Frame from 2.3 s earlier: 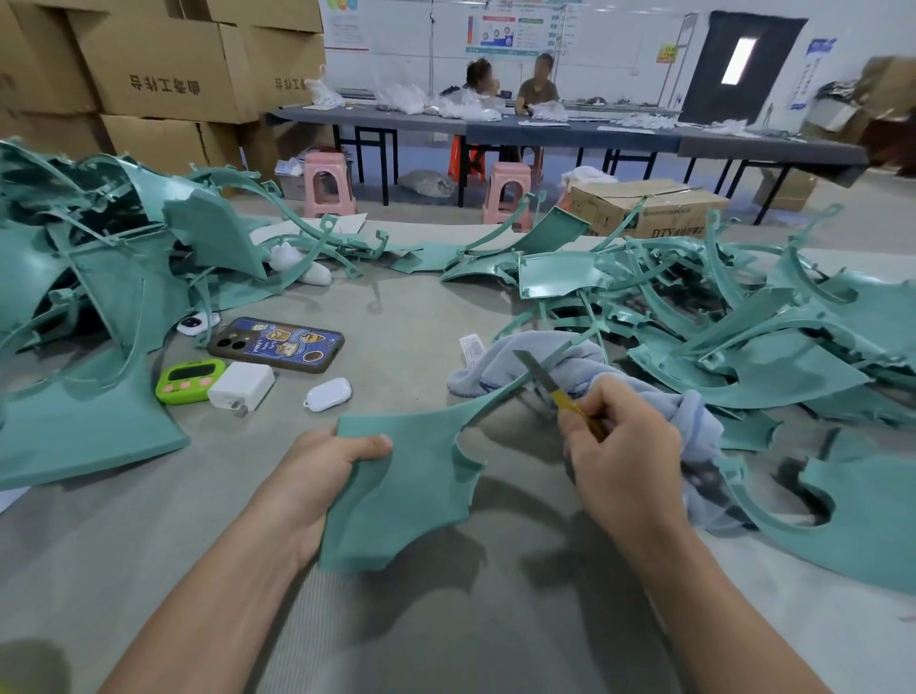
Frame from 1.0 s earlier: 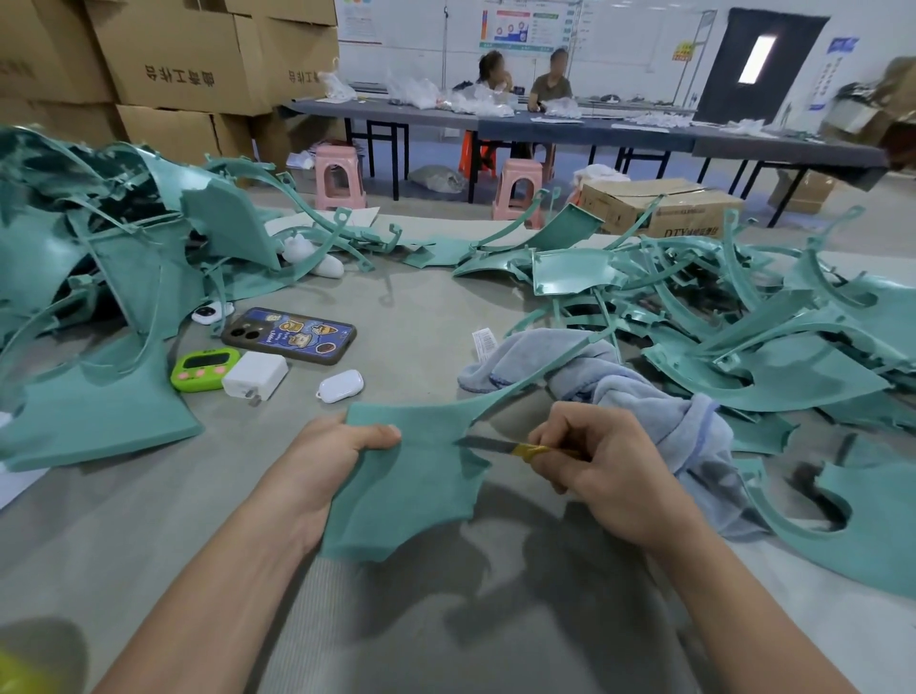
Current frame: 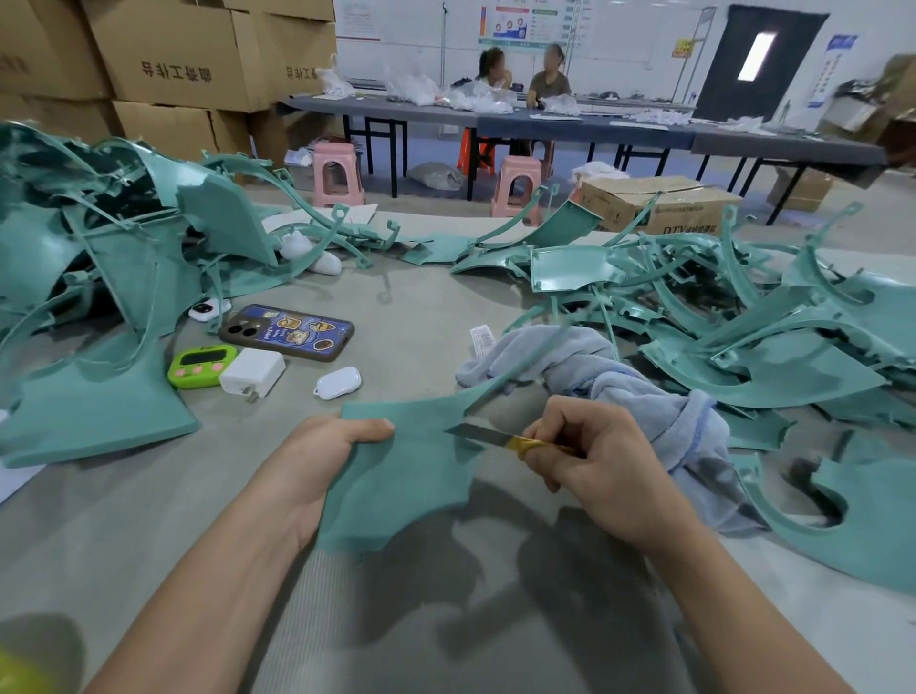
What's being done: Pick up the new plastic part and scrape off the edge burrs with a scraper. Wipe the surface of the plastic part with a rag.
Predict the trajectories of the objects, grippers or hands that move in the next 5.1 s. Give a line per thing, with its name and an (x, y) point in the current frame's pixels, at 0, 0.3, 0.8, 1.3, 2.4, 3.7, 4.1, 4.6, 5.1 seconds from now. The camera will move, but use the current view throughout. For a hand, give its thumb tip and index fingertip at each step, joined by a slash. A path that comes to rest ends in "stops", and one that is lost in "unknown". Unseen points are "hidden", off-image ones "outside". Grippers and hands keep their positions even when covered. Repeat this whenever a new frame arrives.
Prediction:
green plastic part with curved arm: (402, 464) (402, 457) (392, 448) (389, 440) (399, 399) (325, 379) (370, 401) (372, 395) (385, 366)
scraper blade with yellow handle: (511, 442) (510, 445) (497, 458) (515, 425) (517, 400) (500, 454) stops
light blue-gray rag: (637, 398) (637, 398) (637, 398) (637, 398) (637, 398) (637, 398) (637, 398) (637, 406) (551, 474)
left hand: (392, 437)/(404, 438) (384, 432)/(399, 435) (375, 425)/(395, 429) (370, 421)/(385, 419) (372, 381)/(370, 361) (283, 363)/(280, 349) (344, 379)/(340, 364) (323, 371)/(355, 358) (321, 363)/(357, 382)
right hand: (524, 452)/(546, 457) (524, 457)/(544, 465) (509, 463)/(528, 471) (522, 442)/(545, 453) (508, 428)/(519, 446) (505, 445)/(532, 469) (544, 386)/(541, 366) (557, 336)/(530, 324) (343, 458)/(307, 406)

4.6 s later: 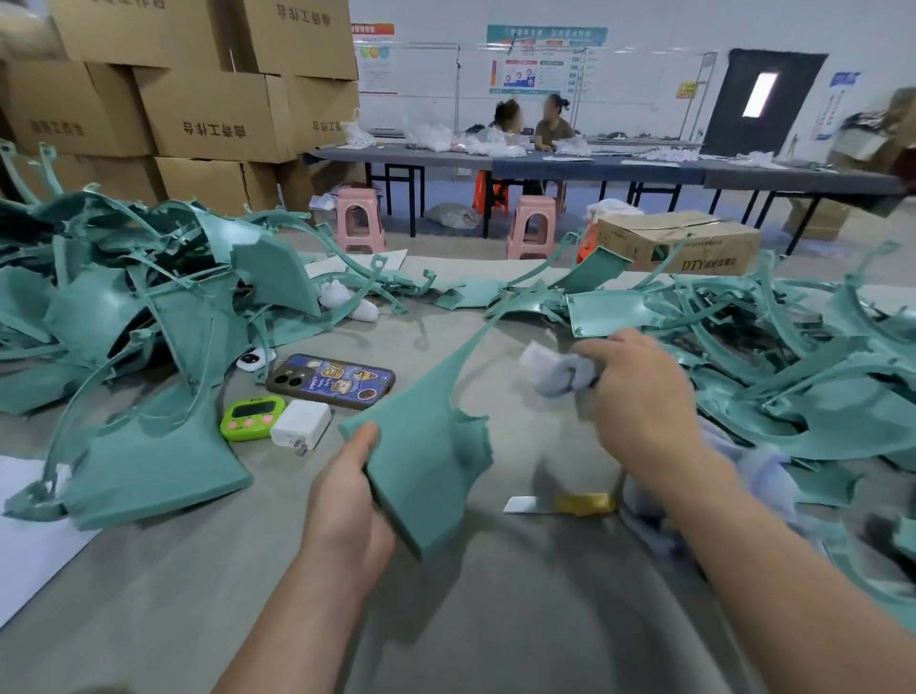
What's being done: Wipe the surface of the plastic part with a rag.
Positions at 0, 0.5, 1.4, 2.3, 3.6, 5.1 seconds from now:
green plastic part with curved arm: (424, 449) (440, 422) (435, 457) (416, 452) (478, 474) (406, 439)
light blue-gray rag: (701, 465) (638, 550) (666, 496) (670, 516) (648, 510) (611, 520)
left hand: (377, 426)/(406, 411) (377, 420)/(413, 439) (382, 421)/(404, 401) (367, 417)/(398, 424) (493, 500)/(494, 507) (386, 510)/(400, 458)
right hand: (607, 388)/(579, 376) (405, 520)/(370, 467) (527, 319)/(518, 333) (531, 432)/(532, 462) (521, 455)/(525, 431) (537, 439)/(536, 439)

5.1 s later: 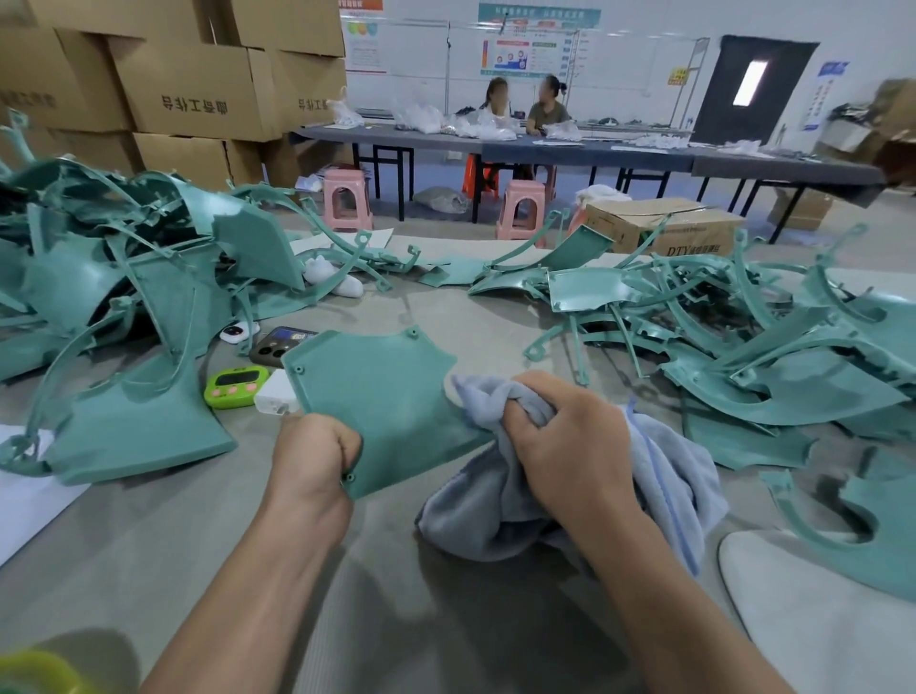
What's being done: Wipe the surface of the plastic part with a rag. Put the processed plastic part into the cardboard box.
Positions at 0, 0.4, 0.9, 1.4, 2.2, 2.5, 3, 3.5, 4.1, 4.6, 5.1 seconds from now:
green plastic part with curved arm: (386, 401) (371, 402) (352, 395) (442, 426) (442, 374) (506, 400) (524, 437) outside hidden hidden hidden
light blue-gray rag: (580, 472) (596, 458) (661, 433) (634, 471) stops
left hand: (366, 465)/(381, 420) (342, 458)/(374, 398) (335, 455)/(360, 377) (425, 424)/(442, 405) (420, 412)/(425, 380) (438, 463)/(496, 407) (419, 398)/(425, 455) outside unknown
right hand: (513, 400)/(512, 401) (588, 375)/(585, 387) (701, 382)/(732, 320) (512, 389)/(490, 386) (521, 416)/(534, 377) (503, 423)/(490, 407) (543, 449)/(531, 427) outside unknown

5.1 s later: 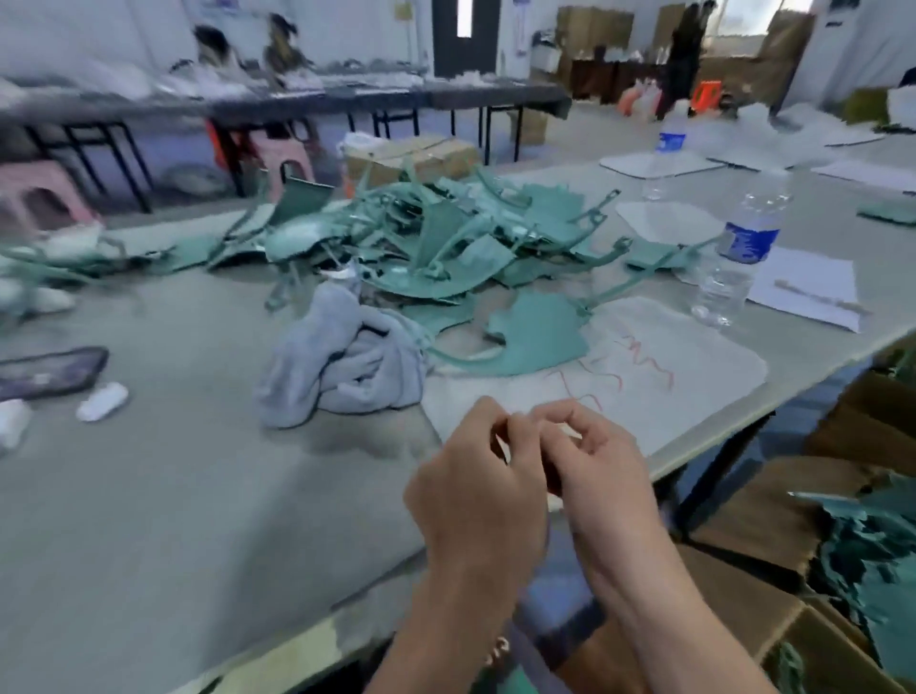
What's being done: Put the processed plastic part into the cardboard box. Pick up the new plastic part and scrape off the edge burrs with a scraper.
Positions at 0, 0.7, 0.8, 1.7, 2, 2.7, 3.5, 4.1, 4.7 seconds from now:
scraper blade with yellow handle: hidden hidden hidden hidden hidden (262, 365) (299, 277) (225, 361) (236, 342)
green plastic part with curved arm: (303, 233) (303, 233) (303, 233) (161, 310) (159, 423) (124, 361) (124, 344) (175, 381) (193, 373)
left hand: (514, 413)/(502, 445) (162, 397)/(123, 358) (157, 401)/(132, 360) (81, 359)/(105, 353) (102, 388)/(104, 375) (95, 357)/(37, 313) (104, 371)/(110, 348) (166, 383)/(168, 364) (179, 383)/(191, 370)
right hand: (527, 429)/(518, 438) (331, 261)/(328, 236) (310, 268)/(322, 231) (191, 288)/(160, 306) (208, 370)/(162, 312) (255, 331)/(241, 327) (307, 292)/(310, 298) (245, 368)/(246, 380) (254, 350)/(263, 362)

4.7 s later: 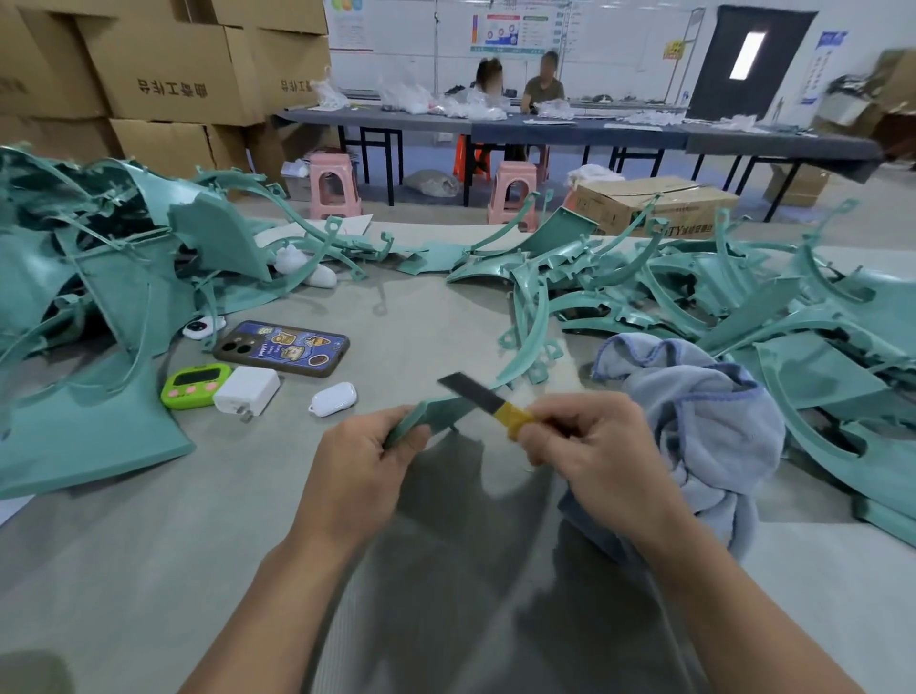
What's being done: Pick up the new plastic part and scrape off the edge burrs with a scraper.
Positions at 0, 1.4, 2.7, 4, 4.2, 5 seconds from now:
scraper blade with yellow handle: (501, 409) (520, 392) (563, 373) (606, 341) (519, 380) (500, 423)
green plastic part with curved arm: (434, 415) (434, 418) (381, 427) (402, 452) (403, 454) (426, 433)
left hand: (421, 426)/(437, 415) (416, 418)/(439, 407) (333, 377)/(334, 427) (406, 446)/(420, 461) (406, 453)/(422, 466) (376, 401)/(390, 440)
right hand: (519, 429)/(525, 449) (535, 408)/(540, 429) (559, 400)/(559, 418) (608, 369)/(602, 397) (545, 395)/(550, 422) (506, 437)/(496, 440)

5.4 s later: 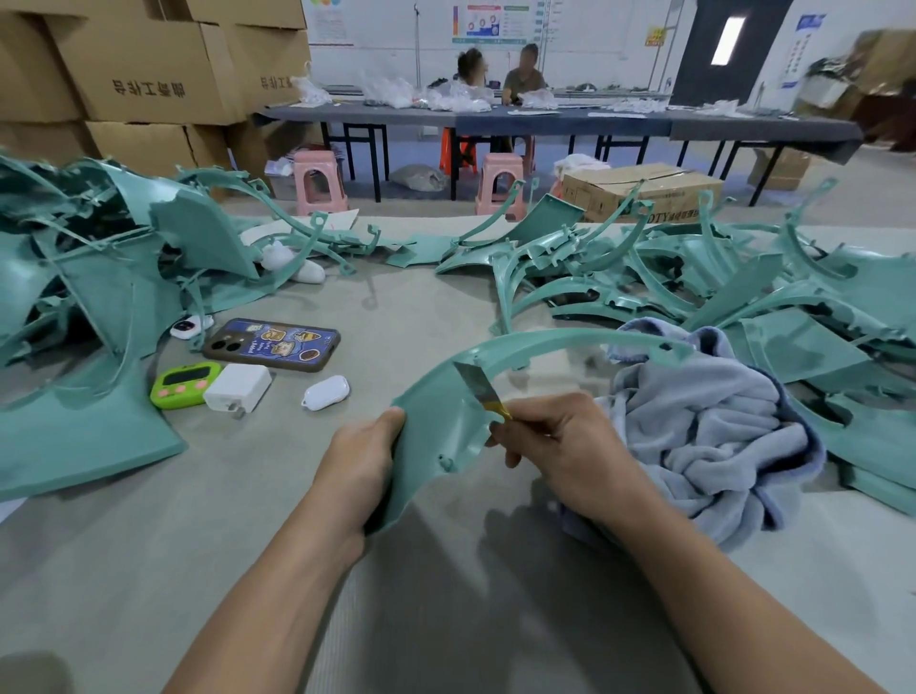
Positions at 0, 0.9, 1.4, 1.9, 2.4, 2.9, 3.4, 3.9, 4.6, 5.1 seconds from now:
scraper blade with yellow handle: (491, 402) (486, 415) (499, 395) (474, 420) (485, 399) (467, 407) (493, 381) (523, 362) (488, 390) (485, 388)
green plastic part with curved arm: (429, 429) (400, 410) (398, 405) (401, 401) (404, 400) (400, 399) (402, 398) (440, 426) (400, 404) (410, 403)
left hand: (401, 406)/(426, 443) (365, 391)/(395, 405) (359, 393)/(381, 408) (375, 401)/(394, 428) (375, 399)/(394, 433) (369, 403)/(387, 434) (350, 385)/(373, 389) (437, 433)/(419, 392) (390, 436)/(390, 406) (404, 435)/(387, 397)
right hand: (495, 423)/(485, 439) (486, 441)/(467, 447) (494, 426)/(475, 433) (475, 445)/(464, 458) (490, 422)/(477, 434) (474, 425)/(463, 442) (483, 415)/(462, 420) (513, 396)/(496, 403) (496, 415)/(482, 441) (494, 415)/(483, 446)

